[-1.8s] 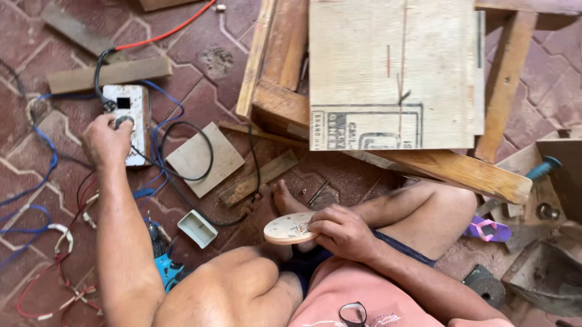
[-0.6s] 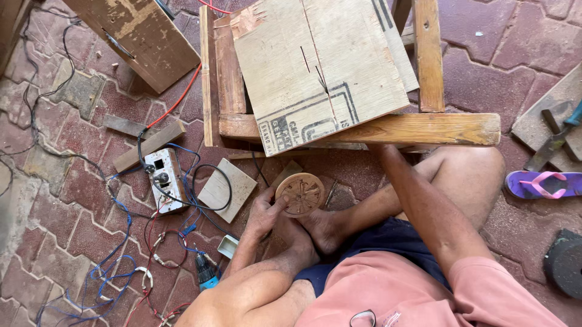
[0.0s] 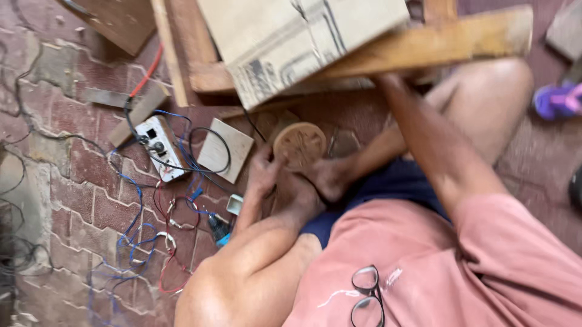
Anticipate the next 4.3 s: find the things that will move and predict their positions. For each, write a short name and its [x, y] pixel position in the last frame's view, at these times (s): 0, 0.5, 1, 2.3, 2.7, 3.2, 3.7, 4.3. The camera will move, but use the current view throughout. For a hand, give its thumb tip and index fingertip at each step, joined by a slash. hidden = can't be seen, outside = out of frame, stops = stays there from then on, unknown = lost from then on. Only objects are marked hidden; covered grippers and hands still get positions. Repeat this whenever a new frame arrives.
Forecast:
round wooden disc with spoke cutouts: [300, 146] [277, 161] [268, 162] [277, 151] [255, 106] [280, 35] [268, 16] [268, 14]
left hand: [286, 155]/[283, 150] [263, 167]/[262, 162] [254, 169]/[253, 163] [263, 158]/[263, 153] [225, 115]/[224, 97] [247, 37]/[238, 5] [239, 28]/outside [241, 30]/outside

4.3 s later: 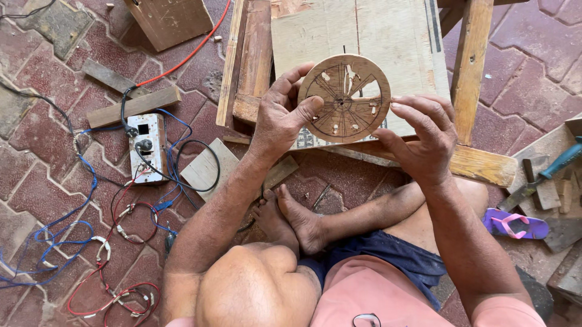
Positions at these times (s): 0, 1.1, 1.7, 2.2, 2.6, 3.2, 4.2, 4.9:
round wooden disc with spoke cutouts: [344, 99] [346, 100] [348, 116] [340, 123] [352, 109] [352, 109] [346, 103] [343, 105]
left hand: [321, 102]/[313, 65] [322, 103]/[314, 68] [327, 115]/[323, 84] [320, 120]/[316, 90] [333, 105]/[331, 71] [335, 93]/[336, 73] [335, 80]/[337, 64] [335, 81]/[336, 66]
right hand: [372, 130]/[393, 108] [373, 133]/[398, 108] [373, 148]/[391, 117] [369, 153]/[380, 124] [373, 146]/[388, 117] [370, 151]/[382, 121] [370, 141]/[375, 121] [367, 143]/[370, 124]

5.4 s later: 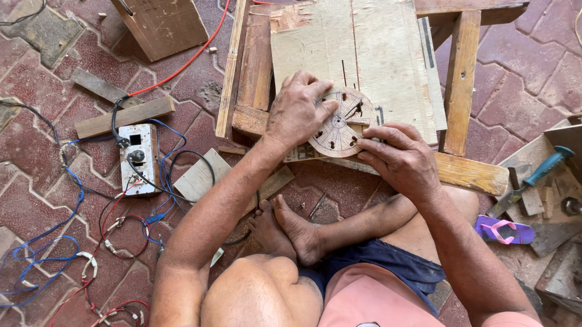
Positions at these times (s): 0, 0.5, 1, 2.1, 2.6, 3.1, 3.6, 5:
round wooden disc with spoke cutouts: [339, 121] [340, 121] [341, 115] [341, 108] [340, 105] [339, 100] [341, 100] [346, 97]
left hand: [336, 105]/[327, 86] [355, 169]/[329, 95] [342, 153]/[340, 87] [342, 152]/[348, 76] [343, 137]/[345, 65] [338, 137]/[349, 58] [332, 138]/[357, 61] [325, 133]/[370, 65]
right hand: [361, 158]/[361, 142] [364, 162]/[360, 150] [362, 166]/[358, 154] [358, 172]/[350, 150] [358, 173]/[354, 156] [359, 172]/[354, 155] [358, 173]/[354, 157] [391, 101]/[396, 83]

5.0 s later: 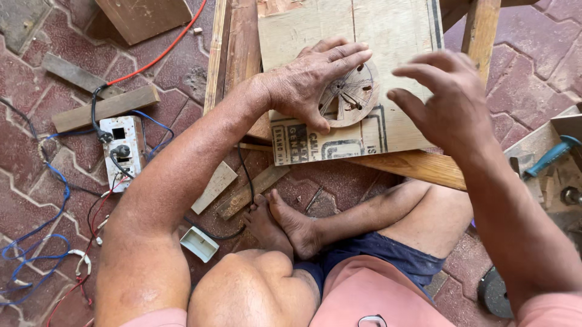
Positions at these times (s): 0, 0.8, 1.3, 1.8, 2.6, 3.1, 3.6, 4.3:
right hand: [392, 95]/[399, 75] [340, 213]/[336, 204] [359, 139]/[359, 134] [356, 132]/[357, 128] [348, 134]/[350, 130] [347, 136]/[350, 131] [345, 134]/[349, 129] [335, 139]/[341, 123]

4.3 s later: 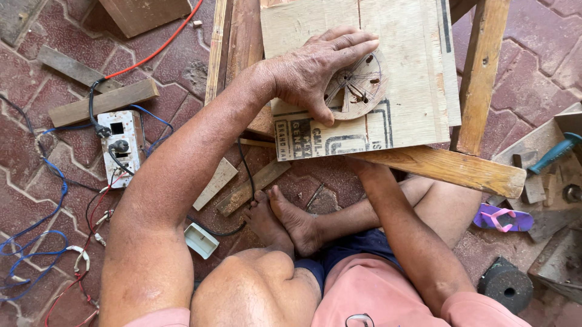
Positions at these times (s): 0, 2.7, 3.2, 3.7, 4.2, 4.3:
round wooden disc with spoke cutouts: [348, 81] [362, 107] [360, 89] [361, 84] stops
left hand: [323, 119]/[375, 40] [365, 139]/[375, 112] [341, 130]/[346, 116] [338, 118]/[341, 110] [338, 119]/[341, 104] [337, 119]/[343, 101]
right hand: [337, 135]/[343, 118] [380, 115]/[356, 108] [370, 118]/[355, 111] [366, 121]/[355, 116] stops

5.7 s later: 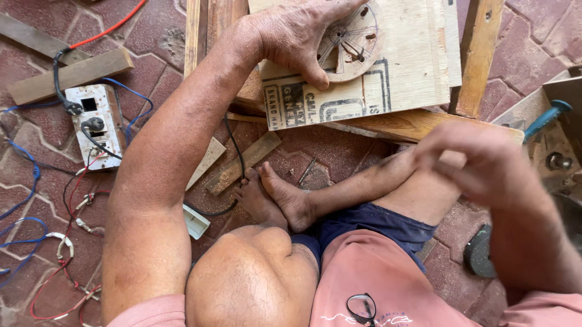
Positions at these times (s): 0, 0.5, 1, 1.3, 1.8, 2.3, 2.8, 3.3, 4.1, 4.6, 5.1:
right hand: [426, 163]/[422, 159] [389, 14]/[393, 7] [377, 28]/[387, 15] [375, 28]/[389, 13] [379, 29]/[389, 16] [376, 22]/[387, 11] [372, 21]/[385, 9] [372, 22]/[386, 10] [369, 20]/[387, 10] [366, 23]/[384, 13] [363, 20]/[383, 13]

